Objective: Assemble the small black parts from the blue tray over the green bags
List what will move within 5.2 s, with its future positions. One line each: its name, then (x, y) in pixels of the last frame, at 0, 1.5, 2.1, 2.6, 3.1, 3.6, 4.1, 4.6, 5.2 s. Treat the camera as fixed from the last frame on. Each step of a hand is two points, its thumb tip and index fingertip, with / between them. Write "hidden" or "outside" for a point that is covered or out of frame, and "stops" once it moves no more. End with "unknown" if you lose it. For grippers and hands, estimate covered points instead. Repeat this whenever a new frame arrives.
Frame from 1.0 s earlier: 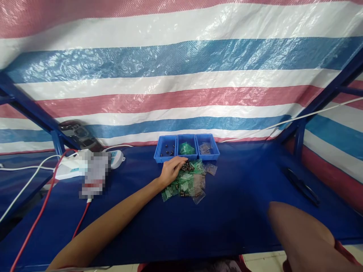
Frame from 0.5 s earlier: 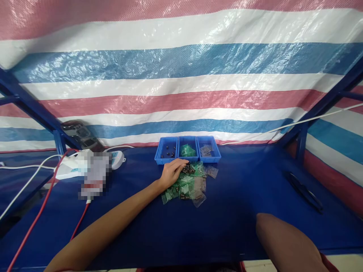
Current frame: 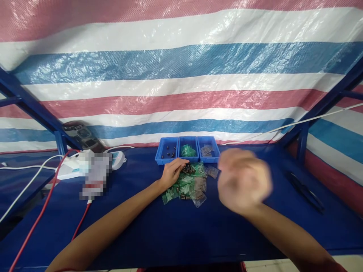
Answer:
right hand: (212, 163)/(205, 162) (190, 168)/(188, 166) (194, 165)/(190, 163) (195, 164)/(190, 164) (194, 164)/(190, 164) (194, 164)/(190, 164) (194, 164)/(189, 164) (192, 166)/(189, 165) (190, 167)/(188, 167)

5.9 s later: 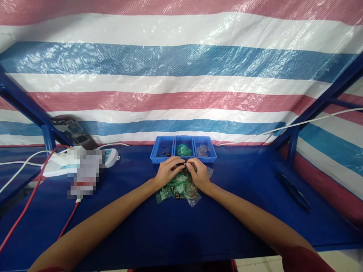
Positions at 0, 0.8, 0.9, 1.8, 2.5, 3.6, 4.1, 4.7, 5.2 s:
small black plastic part: (185, 163) (185, 162) (185, 162) (184, 162) (184, 162) (185, 163) (174, 152) (166, 146) (166, 149)
left hand: (183, 167)/(185, 162) (181, 166)/(184, 162) (181, 166)/(184, 161) (181, 165)/(183, 160) (181, 164)/(183, 160) (182, 167)/(185, 162) (174, 154)/(175, 152) (166, 145)/(166, 145) (165, 148)/(166, 148)

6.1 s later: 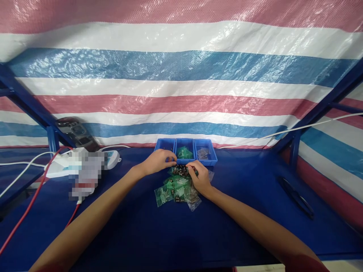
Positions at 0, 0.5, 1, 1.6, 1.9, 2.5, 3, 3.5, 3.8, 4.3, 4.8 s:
small black plastic part: hidden hidden (182, 173) (187, 169) (186, 167) stops
left hand: (176, 163)/(176, 162) (183, 168)/(183, 169) (180, 177)/(181, 176) (185, 169)/(187, 169) (184, 170)/(187, 167) stops
right hand: (191, 167)/(186, 168) (198, 157)/(194, 158) (205, 179)/(209, 181) (210, 177)/(207, 180) (191, 167)/(189, 169) stops

